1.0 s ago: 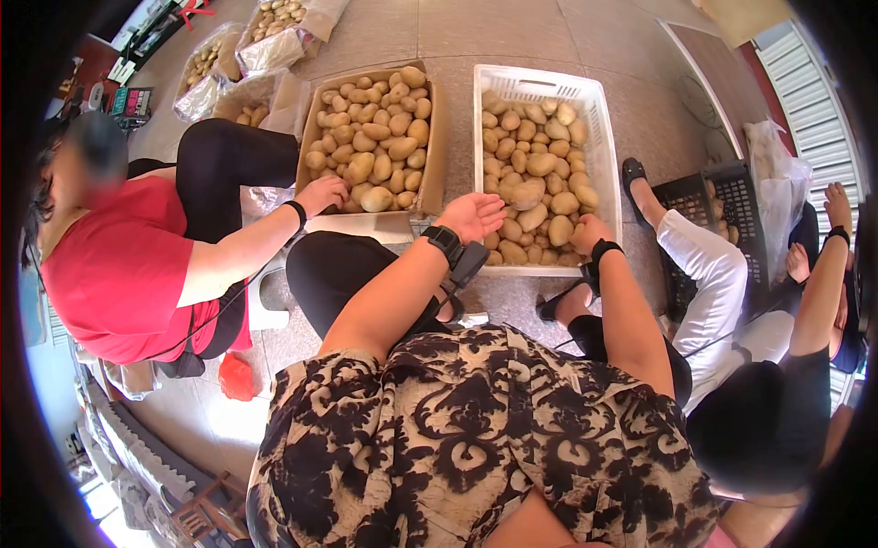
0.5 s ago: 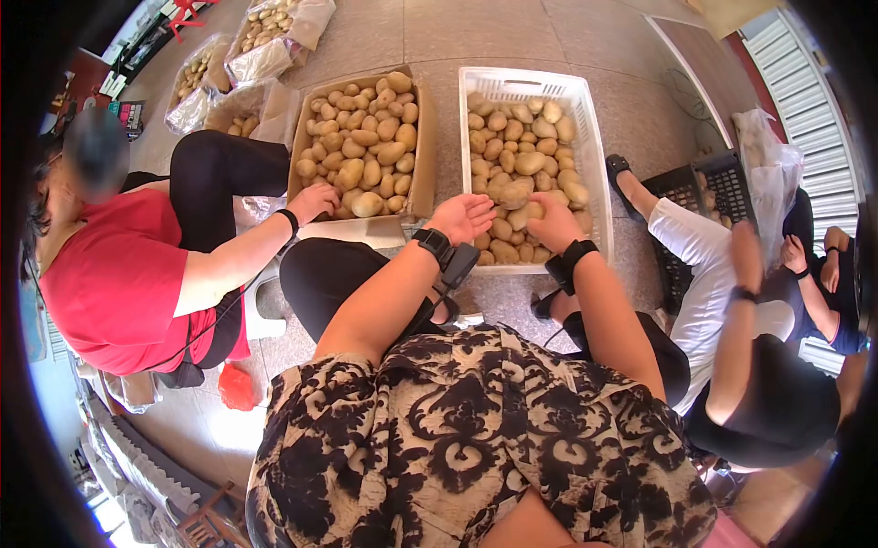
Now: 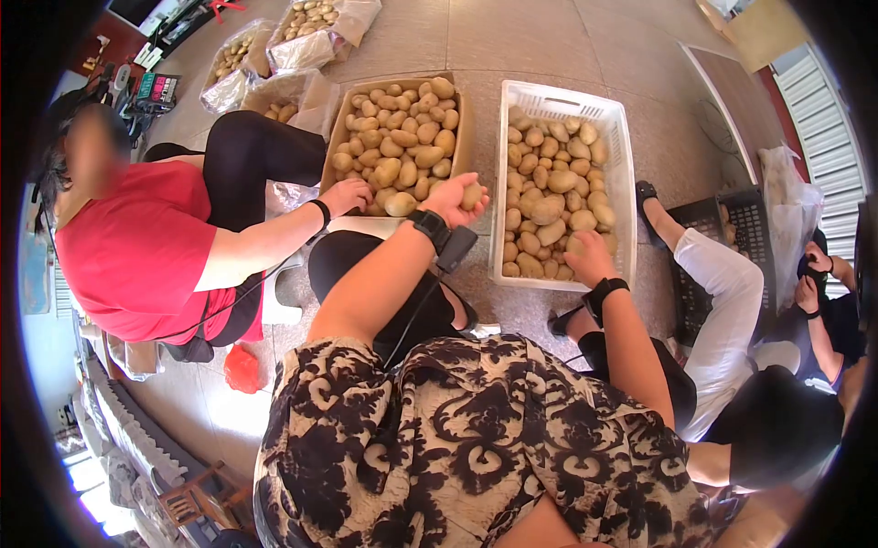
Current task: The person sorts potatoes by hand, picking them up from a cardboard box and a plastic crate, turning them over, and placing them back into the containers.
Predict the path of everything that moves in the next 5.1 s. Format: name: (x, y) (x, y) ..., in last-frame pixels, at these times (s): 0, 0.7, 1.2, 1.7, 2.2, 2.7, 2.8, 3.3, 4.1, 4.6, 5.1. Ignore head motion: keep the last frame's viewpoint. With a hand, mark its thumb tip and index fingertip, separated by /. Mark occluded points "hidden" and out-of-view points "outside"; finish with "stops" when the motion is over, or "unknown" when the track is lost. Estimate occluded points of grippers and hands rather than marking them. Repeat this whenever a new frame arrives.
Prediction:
large rough brown potato: (547, 210) (547, 210) (547, 210) (547, 210) (547, 210) (547, 210) (547, 210) (547, 210) (536, 216) (503, 209) (455, 177)
left hand: (473, 175)/(480, 187) (379, 168)/(384, 163) (382, 183)/(376, 182) (379, 180)/(379, 183) (387, 184)/(375, 183) (410, 156)/(418, 158) (443, 161)/(454, 164) (509, 205)/(516, 221) (512, 204)/(523, 219) (502, 185)/(512, 194) (447, 158)/(454, 165)
right hand: (566, 256)/(574, 235) (569, 265)/(580, 242) (569, 267)/(581, 241) (570, 267)/(581, 242) (569, 268)/(581, 242) (567, 255)/(578, 233) (564, 248)/(575, 225) (542, 225)/(541, 202) (532, 228)/(529, 210) (536, 241)/(541, 216) (555, 265)/(562, 243)

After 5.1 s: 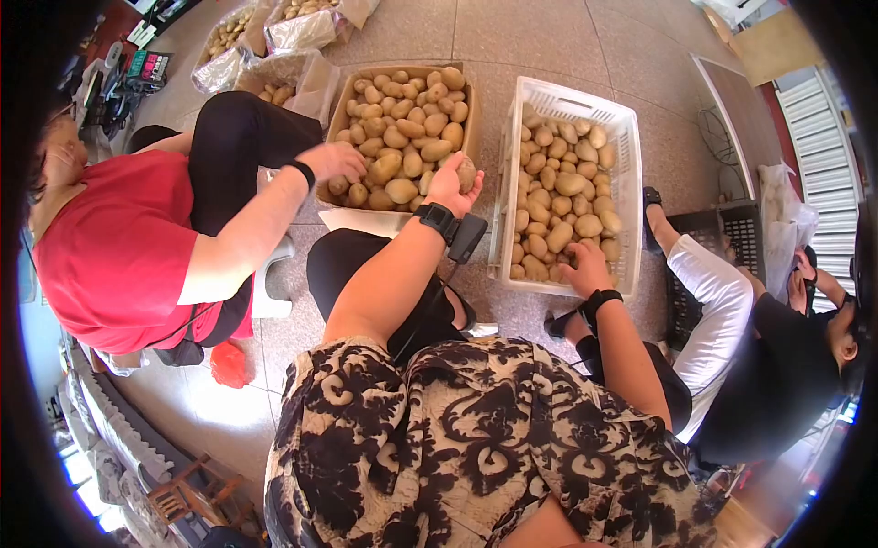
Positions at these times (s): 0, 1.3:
left hand: (461, 154)/(467, 161) (421, 187)/(408, 186)

